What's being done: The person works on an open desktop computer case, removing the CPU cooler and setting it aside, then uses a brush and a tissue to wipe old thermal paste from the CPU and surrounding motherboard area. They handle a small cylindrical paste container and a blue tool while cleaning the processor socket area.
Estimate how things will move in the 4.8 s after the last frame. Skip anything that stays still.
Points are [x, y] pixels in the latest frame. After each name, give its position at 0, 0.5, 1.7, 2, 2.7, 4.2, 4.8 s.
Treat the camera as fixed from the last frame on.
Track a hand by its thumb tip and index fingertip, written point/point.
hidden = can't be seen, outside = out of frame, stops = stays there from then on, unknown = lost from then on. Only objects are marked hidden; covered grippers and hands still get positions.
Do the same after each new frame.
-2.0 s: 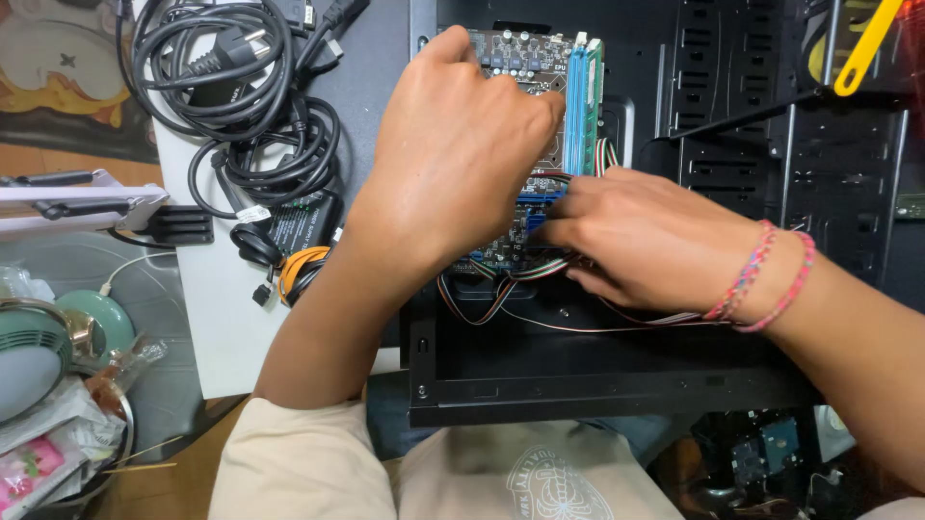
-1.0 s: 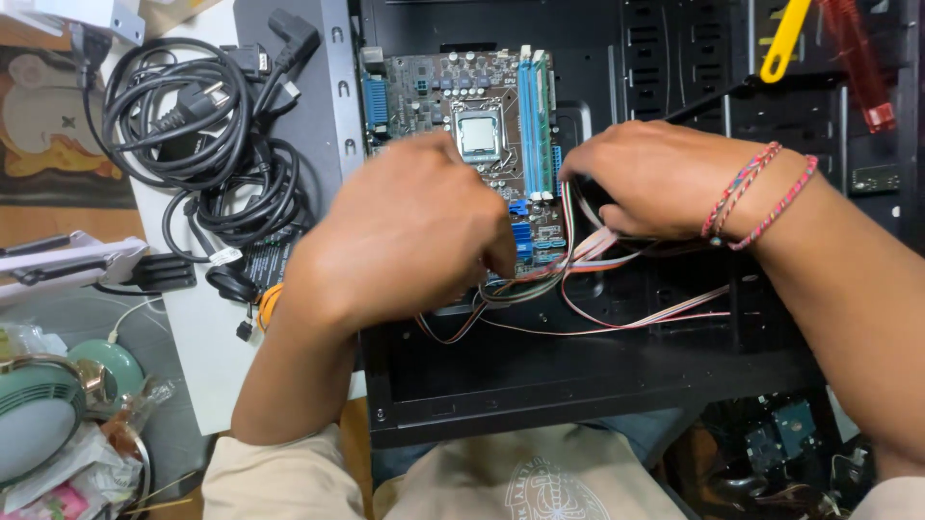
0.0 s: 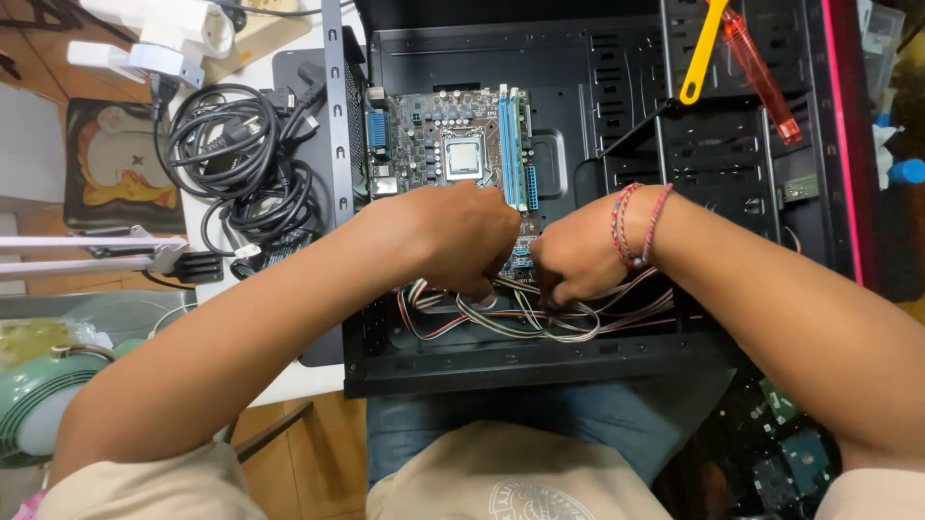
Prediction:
blue-handled cutting pliers: hidden hidden hidden hidden hidden [876, 264] [833, 243]
bunch of multicoloured ribbon wires: [532, 311] [540, 305] [523, 291] stops
left hand: [480, 300]/[473, 282] [506, 344]/[489, 313] [523, 254]/[519, 214] [559, 168]/[535, 138] [863, 188]/[870, 158] [794, 194]/[802, 183] [794, 160]/[791, 141]
right hand: [559, 304]/[552, 302] [558, 289]/[537, 288] [568, 204]/[573, 195] [595, 193]/[600, 186] [872, 200]/[888, 180] [839, 223]/[853, 211] [820, 230]/[836, 228]

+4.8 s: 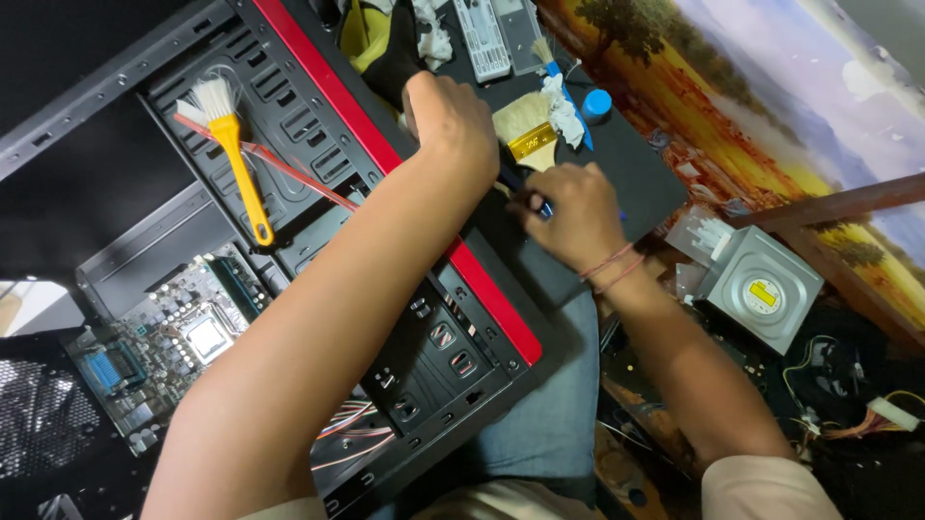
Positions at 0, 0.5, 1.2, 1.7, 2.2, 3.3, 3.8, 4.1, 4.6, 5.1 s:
round finned CPU cooler with fan: [835, 376] [835, 376] [835, 376] [835, 376] [835, 376] [835, 376] [835, 376] [835, 376] [903, 397] [879, 395]
wide wooden-handled paintbrush: [533, 142] [543, 152] [516, 165] [491, 190] [487, 237] stops
blue-handled cutting pliers: [543, 205] hidden hidden [586, 262] stops
left hand: [470, 152]/[461, 133] [496, 158]/[499, 146] [477, 120]/[479, 124] [474, 115]/[479, 110] [593, 256]/[594, 241] [695, 391]/[691, 382] [750, 448]/[751, 433] [782, 435]/[783, 423] [790, 362]/[790, 354] [769, 359]/[768, 351]
right hand: [520, 206]/[528, 197] [549, 182]/[553, 168] [525, 184]/[534, 171] [512, 226]/[514, 207] [644, 286]/[647, 282] [805, 478]/[809, 476] [894, 501]/[911, 505] outside [865, 403]/[882, 367] [852, 421]/[875, 375]

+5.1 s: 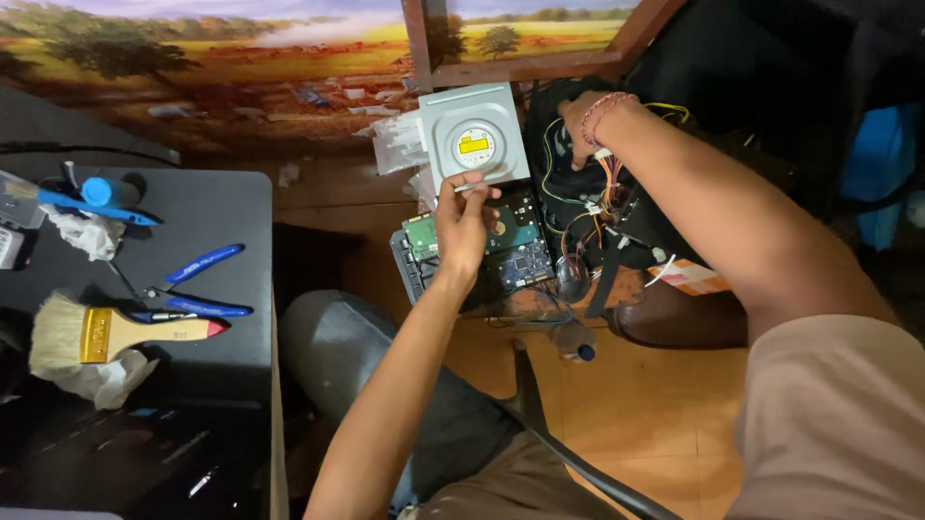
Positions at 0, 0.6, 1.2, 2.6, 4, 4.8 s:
round finned CPU cooler with fan: [572, 142] [568, 133] [562, 119] outside outside outside
left hand: [482, 187]/[479, 179] [477, 191]/[478, 185] [488, 202]/[473, 182] outside unknown
right hand: [581, 171]/[573, 121] [577, 164]/[554, 109] [568, 160]/[534, 89] unknown

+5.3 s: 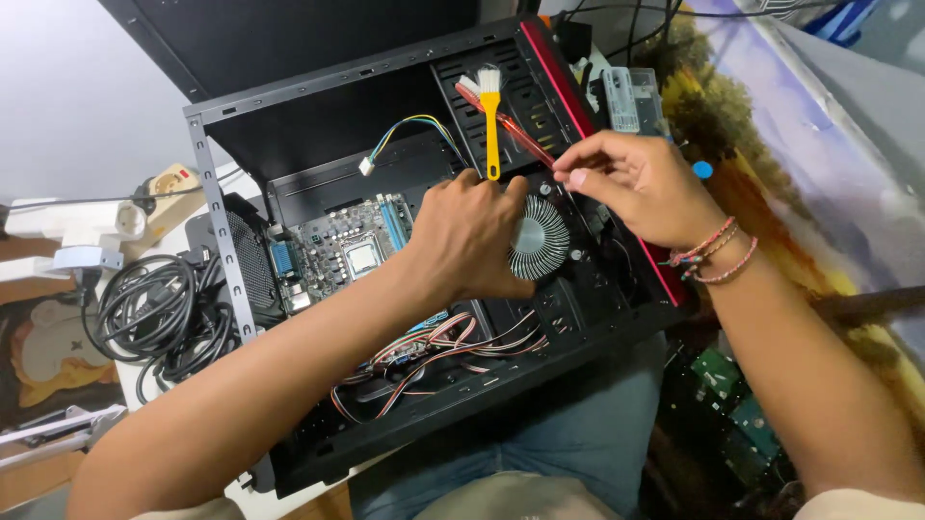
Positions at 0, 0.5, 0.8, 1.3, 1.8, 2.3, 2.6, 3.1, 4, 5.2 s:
round finned CPU cooler with fan: [529, 238] [551, 231] [553, 232] [519, 229] stops
small paste jar with blue cap: hidden hidden hidden hidden [732, 173] [711, 178] [723, 171] [707, 151] [669, 103] [662, 118]
crumpled white tissue: [668, 173] [668, 173] [668, 173] [668, 173] [668, 173] [668, 173] [668, 173] hidden hidden [705, 148]
flat used white tissue: hidden hidden hidden hidden hidden [631, 205] [631, 205] [631, 205] [646, 159] [632, 159]
left hand: [524, 280]/[501, 215] [572, 283]/[533, 208] [583, 284]/[547, 189] [681, 178]/[664, 129] [681, 189]/[677, 160] [665, 191]/[669, 163] [678, 184]/[714, 140] [705, 196]/[758, 148] [658, 134]/[679, 77] [645, 140]/[679, 103]
right hand: [574, 179]/[561, 166] [595, 217]/[586, 185] [606, 220]/[601, 187] [720, 179]/[712, 163] [755, 163]/[757, 156] [700, 188]/[710, 164] [713, 176]/[739, 152] [712, 180]/[731, 163] [650, 168]/[652, 153] [697, 163]/[692, 146]

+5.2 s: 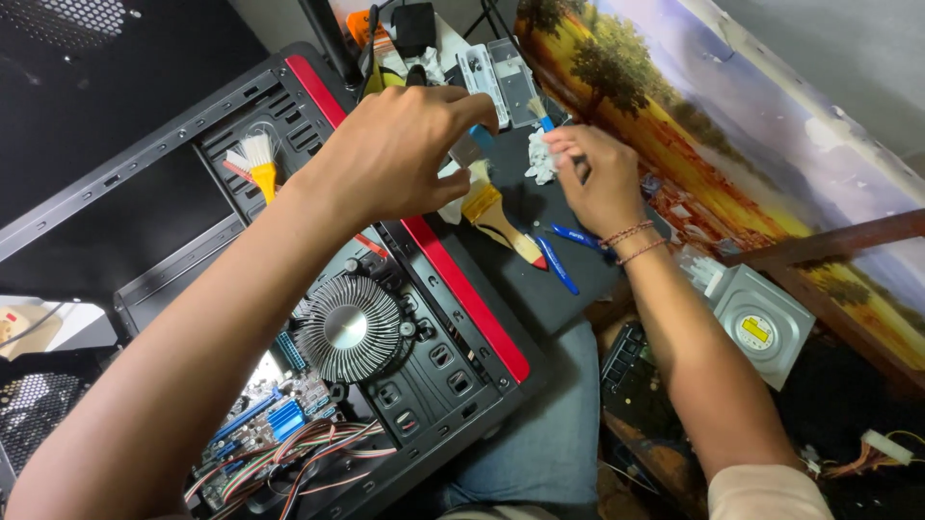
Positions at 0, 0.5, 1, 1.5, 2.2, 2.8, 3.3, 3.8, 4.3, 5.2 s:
small paste jar with blue cap: [473, 143] [503, 159] [500, 166] [506, 188] [323, 255] [107, 339] [44, 305] [114, 296] [123, 284] [129, 275]
thin blue tool: hidden hidden hidden hidden hidden [45, 190] [138, 197] [161, 256] hidden hidden
crumpled white tissue: [542, 156] [530, 188] [523, 203] [523, 203] hidden hidden hidden hidden hidden hidden
left hand: [461, 177]/[481, 123] [493, 193]/[516, 134] [485, 195]/[516, 140] [490, 221]/[516, 171] [336, 301]/[327, 237] [127, 364]/[74, 305] [95, 328]/[26, 292] [127, 328]/[41, 297] [111, 322]/[66, 277] [116, 312]/[81, 271]
right hand: [562, 153]/[549, 137] [546, 202]/[538, 194] [546, 159]/[542, 150] [518, 149]/[522, 140] [424, 138]/[429, 136] [68, 199]/[56, 187] [167, 210]/[133, 208] [140, 283]/[147, 262] [145, 281]/[149, 261] [159, 275]/[165, 250]

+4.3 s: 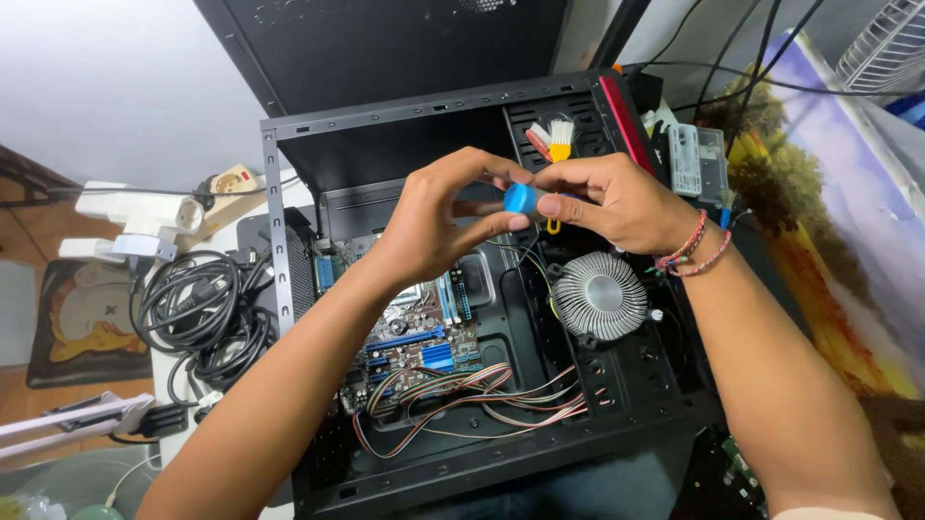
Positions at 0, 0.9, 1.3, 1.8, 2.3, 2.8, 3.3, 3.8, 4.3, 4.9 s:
left hand: [523, 223]/[522, 178] [519, 218]/[512, 178] [520, 216]/[512, 177] [503, 210]/[508, 164] [512, 190]/[491, 196] [516, 200]/[499, 195] [482, 221]/[485, 191] [514, 220]/[521, 187] [521, 195]/[502, 182] [509, 169]/[499, 193]
right hand: [544, 207]/[521, 193] [537, 206]/[523, 190] [538, 207]/[526, 193] [536, 207]/[526, 174] [529, 227]/[531, 187] [527, 226]/[528, 190] [530, 212]/[535, 181] [527, 223]/[535, 191] [527, 222]/[535, 182] [526, 219]/[536, 176]

